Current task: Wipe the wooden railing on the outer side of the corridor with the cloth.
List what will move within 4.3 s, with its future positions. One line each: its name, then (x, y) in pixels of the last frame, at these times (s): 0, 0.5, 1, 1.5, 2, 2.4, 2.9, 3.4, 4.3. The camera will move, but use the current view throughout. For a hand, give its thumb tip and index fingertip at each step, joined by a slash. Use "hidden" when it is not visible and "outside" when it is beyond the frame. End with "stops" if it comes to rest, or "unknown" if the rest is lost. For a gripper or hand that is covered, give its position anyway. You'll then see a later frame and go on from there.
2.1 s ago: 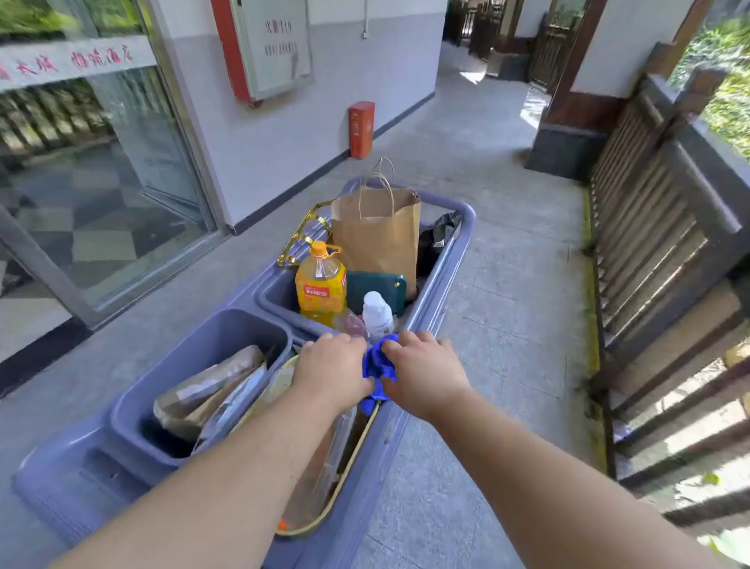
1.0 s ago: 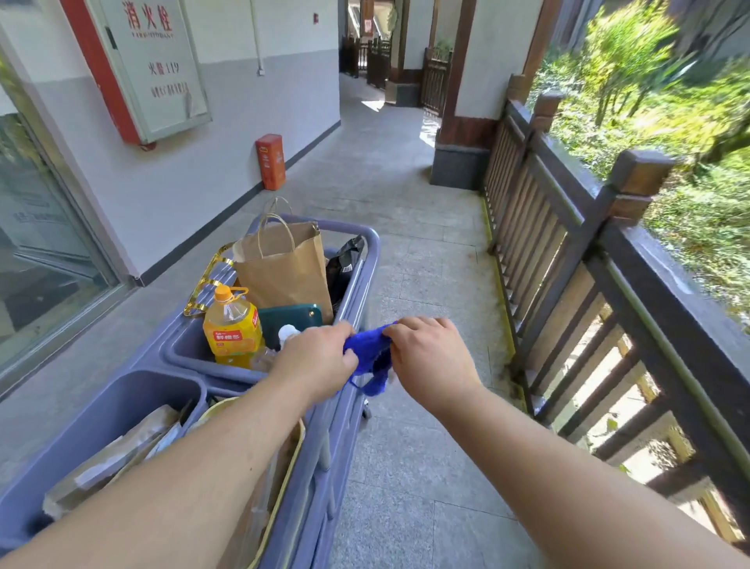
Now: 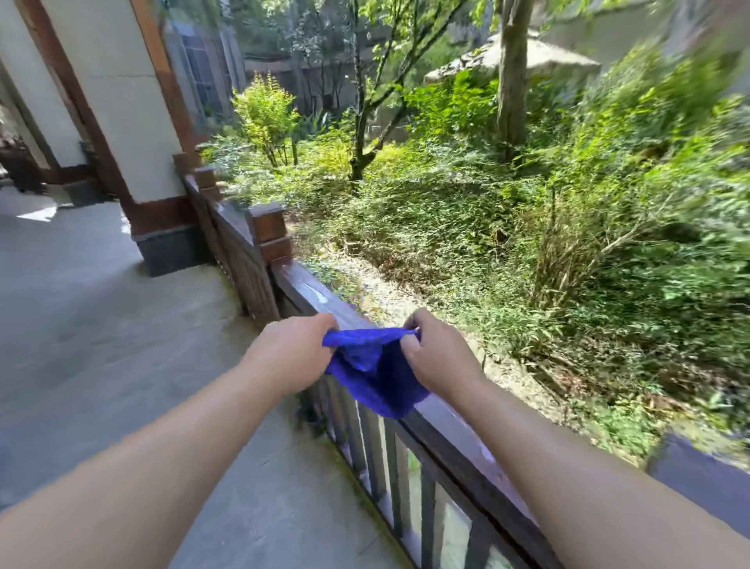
blue cloth: (377, 368) (478, 367) (537, 438) (500, 444) (499, 443) (456, 410) (416, 381) (438, 397) (369, 340)
left hand: (324, 344)/(330, 338) (423, 329)/(457, 325) (497, 385)/(518, 396) (481, 453)/(474, 449) (487, 471)/(497, 464) (439, 427)/(444, 425) (405, 397)/(405, 387) (432, 419)/(439, 419) (359, 348)/(367, 344)
right hand: (411, 338)/(407, 335) (509, 355)/(493, 348) (585, 419)/(566, 409) (492, 458)/(496, 470) (500, 475)/(553, 461) (441, 446)/(504, 432) (425, 434)/(479, 411) (424, 433)/(480, 410) (362, 375)/(405, 350)

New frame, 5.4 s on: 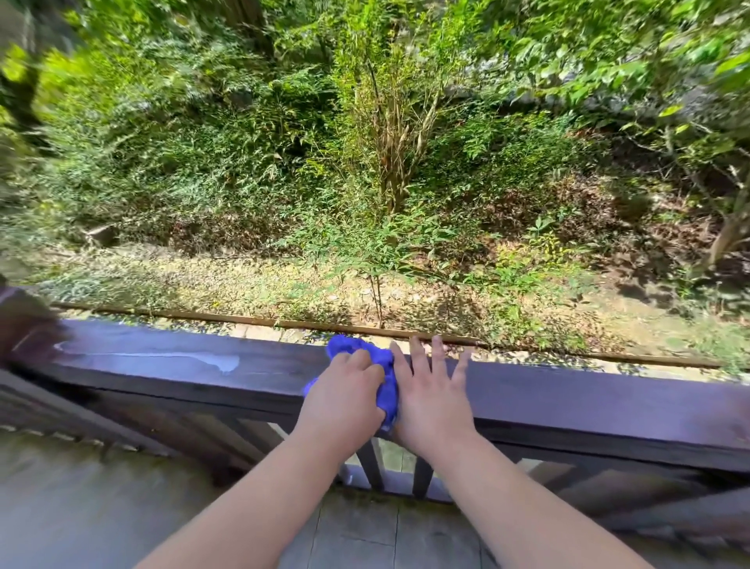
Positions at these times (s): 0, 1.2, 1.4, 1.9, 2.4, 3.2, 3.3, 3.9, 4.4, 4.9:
blue cloth: (361, 368) (128, 351) (128, 350) (200, 345) (203, 342) (44, 334) (45, 334) (98, 339) (120, 344) (42, 341)
left hand: (373, 398)/(375, 391) (115, 370)/(131, 359) (120, 373)/(131, 364) (209, 370)/(217, 362) (198, 372)/(212, 363) (33, 352)/(44, 344) (33, 350)/(46, 344) (86, 377)/(102, 361) (107, 378)/(121, 366) (21, 359)/(34, 351)
right hand: (377, 419)/(397, 340) (204, 400)/(236, 327) (204, 400)/(234, 326) (213, 399)/(246, 325) (190, 393)/(243, 321) (105, 383)/(139, 314) (106, 383)/(138, 314) (116, 391)/(139, 316) (128, 389)/(158, 319) (88, 391)/(128, 320)

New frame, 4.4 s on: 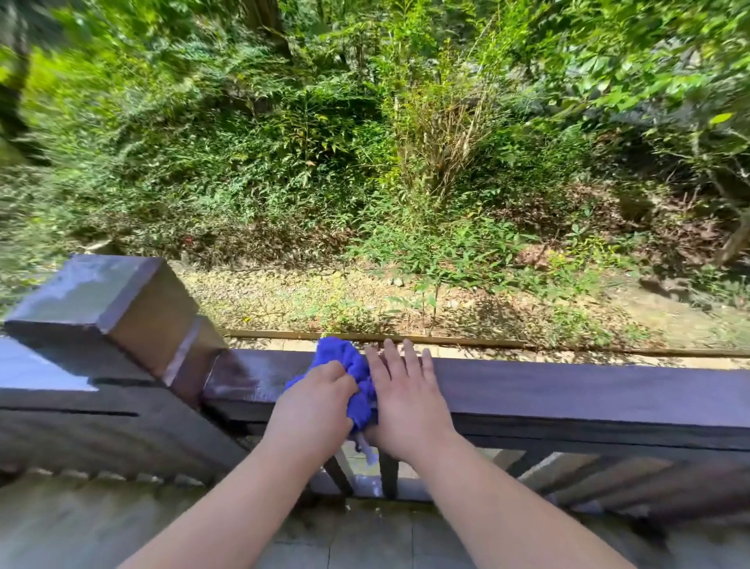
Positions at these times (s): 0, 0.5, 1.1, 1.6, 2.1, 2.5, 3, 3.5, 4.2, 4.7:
blue cloth: (345, 373) (245, 375) (210, 432) outside (48, 346) (55, 341) outside outside outside outside
left hand: (341, 412)/(350, 398) (229, 398)/(237, 387) (210, 470)/(212, 459) outside (51, 366)/(64, 365) (57, 372)/(66, 372) outside outside outside outside
right hand: (355, 424)/(372, 343) (317, 430)/(340, 346) (211, 478)/(212, 403) outside (49, 395)/(63, 324) (49, 394)/(77, 324) outside/(20, 324) outside/(30, 329) (12, 391)/(38, 329) outside

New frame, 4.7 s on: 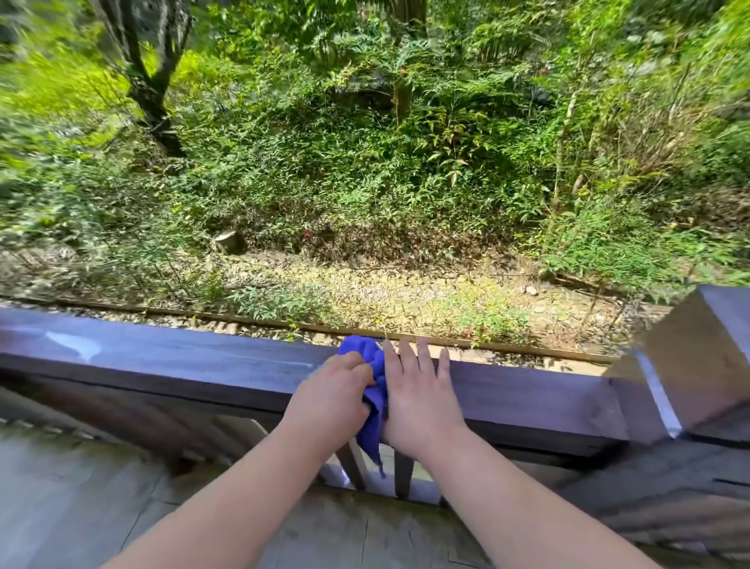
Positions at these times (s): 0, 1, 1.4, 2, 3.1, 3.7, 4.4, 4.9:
blue cloth: (367, 378) (174, 356) (228, 349) (206, 351) (15, 336) (62, 324) (8, 324) outside
left hand: (356, 396)/(366, 388) (162, 367)/(174, 363) (229, 371)/(247, 365) (199, 369)/(211, 363) outside/(16, 338) (60, 347)/(79, 341) outside/(7, 338) outside
right hand: (374, 404)/(389, 336) (245, 393)/(268, 328) (272, 388)/(275, 329) (228, 380)/(244, 324) (65, 382)/(104, 314) (77, 376)/(115, 313) (9, 367)/(45, 299) outside

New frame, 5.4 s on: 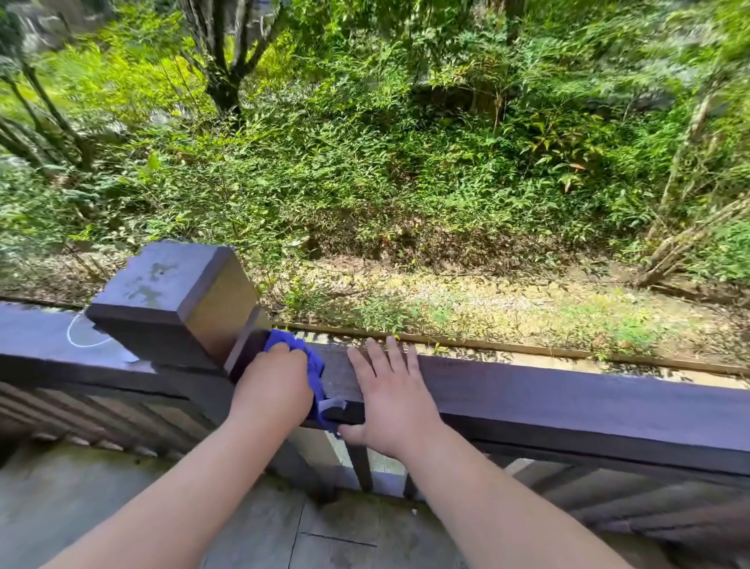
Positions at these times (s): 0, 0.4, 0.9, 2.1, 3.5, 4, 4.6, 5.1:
blue cloth: (300, 361) (356, 365) (421, 373) (289, 370) (395, 385) (534, 391) (605, 396) (670, 408)
left hand: (292, 376)/(298, 365) (368, 393)/(376, 383) (427, 402)/(434, 395) (283, 390)/(286, 377) (404, 407)/(398, 404) (568, 416)/(553, 422) (633, 426)/(634, 431) (692, 430)/(685, 437)
right hand: (337, 425)/(354, 343) (381, 421)/(389, 337) (443, 423)/(453, 343) (298, 421)/(310, 353) (471, 429)/(490, 368) (576, 445)/(596, 361) (616, 455)/(627, 373) (699, 466)/(718, 376)

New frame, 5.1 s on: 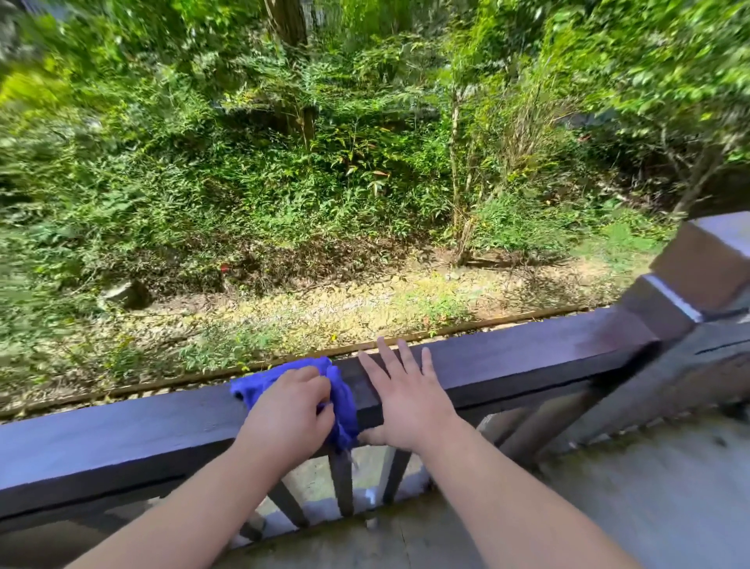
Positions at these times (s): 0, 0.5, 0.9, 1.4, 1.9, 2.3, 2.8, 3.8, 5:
blue cloth: (307, 389) (452, 350) (492, 340) (577, 328) (610, 309) (647, 321) (748, 336) outside outside
left hand: (327, 403)/(318, 412) (466, 362)/(466, 365) (504, 352)/(503, 357) (589, 336)/(588, 340) (631, 319)/(632, 318) (656, 321)/(654, 321) (738, 337)/(720, 332) outside/(740, 301) outside
right hand: (354, 430)/(364, 345) (475, 394)/(468, 317) (506, 387)/(500, 313) (591, 362)/(586, 298) (627, 348)/(616, 293) (665, 335)/(646, 323) outside outside outside

